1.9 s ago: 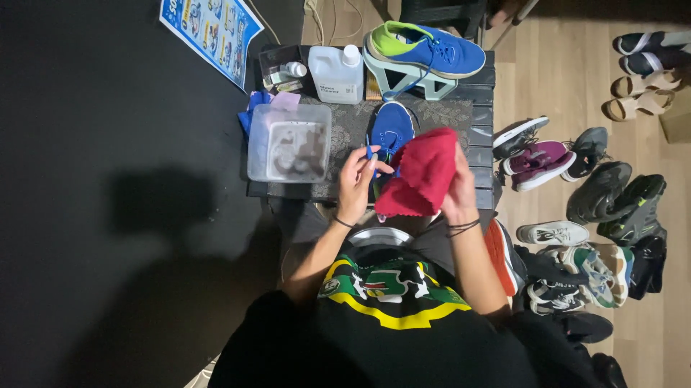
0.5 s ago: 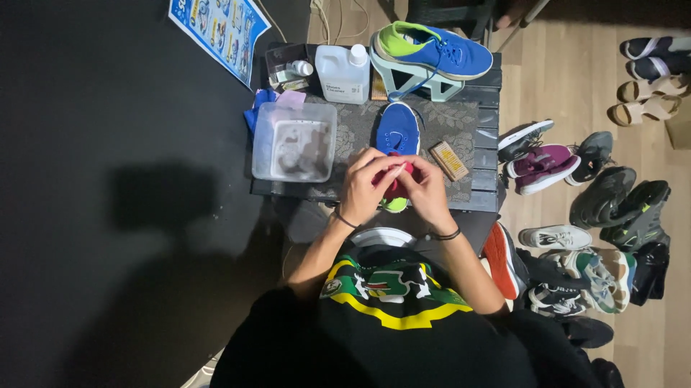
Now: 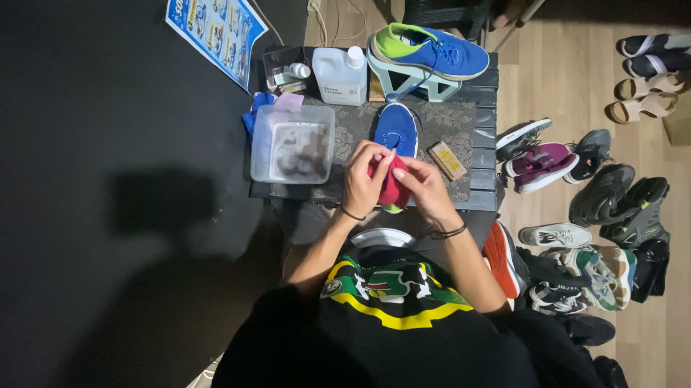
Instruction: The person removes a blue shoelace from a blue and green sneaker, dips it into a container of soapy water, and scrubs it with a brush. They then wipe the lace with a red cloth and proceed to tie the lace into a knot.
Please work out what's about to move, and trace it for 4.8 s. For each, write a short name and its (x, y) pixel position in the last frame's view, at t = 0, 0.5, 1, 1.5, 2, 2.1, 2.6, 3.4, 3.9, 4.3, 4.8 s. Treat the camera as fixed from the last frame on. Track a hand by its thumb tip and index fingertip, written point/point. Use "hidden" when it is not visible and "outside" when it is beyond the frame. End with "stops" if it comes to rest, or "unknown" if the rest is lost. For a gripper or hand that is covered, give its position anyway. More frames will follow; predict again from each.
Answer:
blue shoelace: (393, 154) (392, 154) (389, 156) (395, 155) (387, 155) (389, 153) (393, 152) (384, 137) (390, 143) (366, 137) (396, 142)
left hand: (389, 156)/(392, 156) (395, 158)/(394, 161) (388, 151)/(387, 150) (396, 154)/(399, 160) (372, 137)/(385, 138) (368, 132)/(386, 129) (396, 146)/(401, 173) (363, 128)/(393, 111) (397, 138)/(417, 142) (363, 107)/(390, 108) (398, 128)/(417, 149)
right hand: (396, 173)/(390, 163) (387, 176)/(388, 162) (392, 171)/(390, 171) (392, 169)/(390, 175) (398, 178)/(394, 181) (402, 175)/(398, 178) (398, 169)/(392, 169) (408, 171)/(403, 172) (403, 166)/(398, 168) (405, 172)/(397, 176) (405, 161)/(402, 163)

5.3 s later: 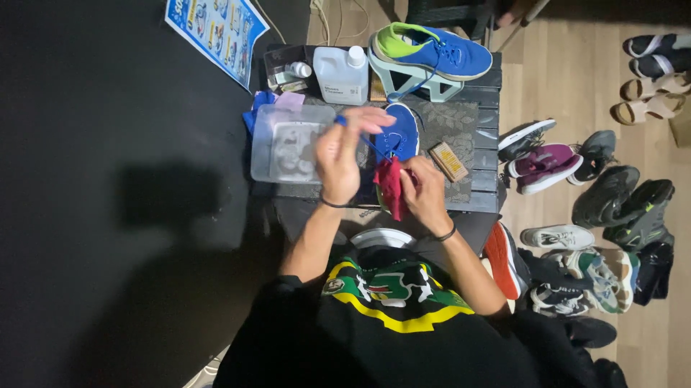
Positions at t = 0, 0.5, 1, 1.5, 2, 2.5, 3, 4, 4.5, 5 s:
red cloth: (390, 184) (412, 180) (417, 179) (406, 183) (402, 180) (415, 173) (416, 172) (394, 180) (420, 179) (413, 182)
blue shoelace: (367, 140) (365, 138) (403, 157) (413, 149) (369, 126) (403, 145) (415, 142) (377, 134) (394, 131) (365, 141)
left hand: (351, 119)/(382, 136) (359, 122)/(334, 74) (402, 149)/(392, 168) (410, 143)/(419, 153) (365, 106)/(382, 123) (394, 133)/(403, 121) (412, 140)/(423, 127) (359, 115)/(378, 137) (388, 121)/(392, 112) (423, 151)/(421, 169)
right hand: (402, 168)/(398, 172) (425, 164)/(424, 165) (430, 160)/(425, 163) (414, 164)/(411, 162) (415, 164)/(413, 168) (431, 153)/(427, 158) (426, 150)/(422, 154) (408, 166)/(405, 172) (434, 160)/(430, 164) (422, 165)/(419, 167)

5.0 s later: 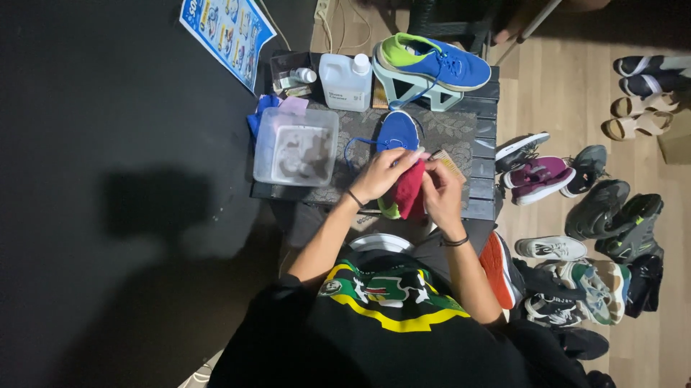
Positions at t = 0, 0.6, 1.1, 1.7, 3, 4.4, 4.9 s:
red cloth: (410, 188) (401, 183) (401, 184) (401, 186) (397, 178) (406, 183) (405, 188)
blue shoelace: (365, 147) (406, 155) (377, 123) (366, 157) (372, 136) (380, 155) (361, 156)
left hand: (421, 156)/(419, 174) (401, 131)/(407, 160) (362, 103)/(363, 77) (387, 144)/(387, 134) (391, 132)/(408, 135) (344, 156)/(389, 133) (405, 155)/(415, 169)

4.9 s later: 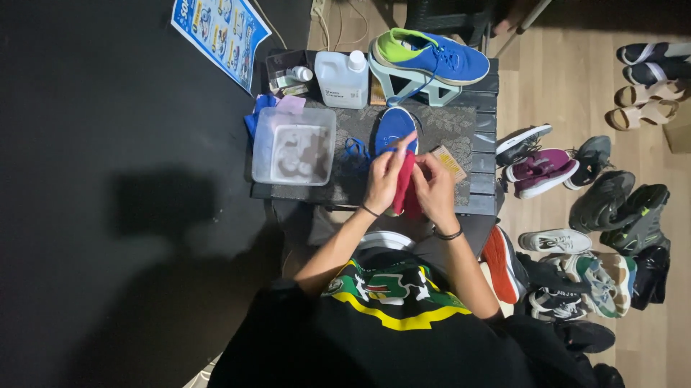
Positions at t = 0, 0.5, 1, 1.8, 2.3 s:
red cloth: (406, 183) (403, 180) (392, 180) (440, 175) (459, 142)
blue shoelace: (361, 152) (378, 145) (364, 139) (359, 123) (367, 145)
left hand: (405, 151)/(415, 164) (401, 147)/(414, 150) (369, 130)/(394, 137) (371, 116)/(385, 143) (372, 128)/(392, 139)
right hand: (414, 165)/(410, 165) (413, 167)/(411, 170) (410, 173)/(407, 176) (474, 160)/(466, 167) (463, 128)/(468, 116)

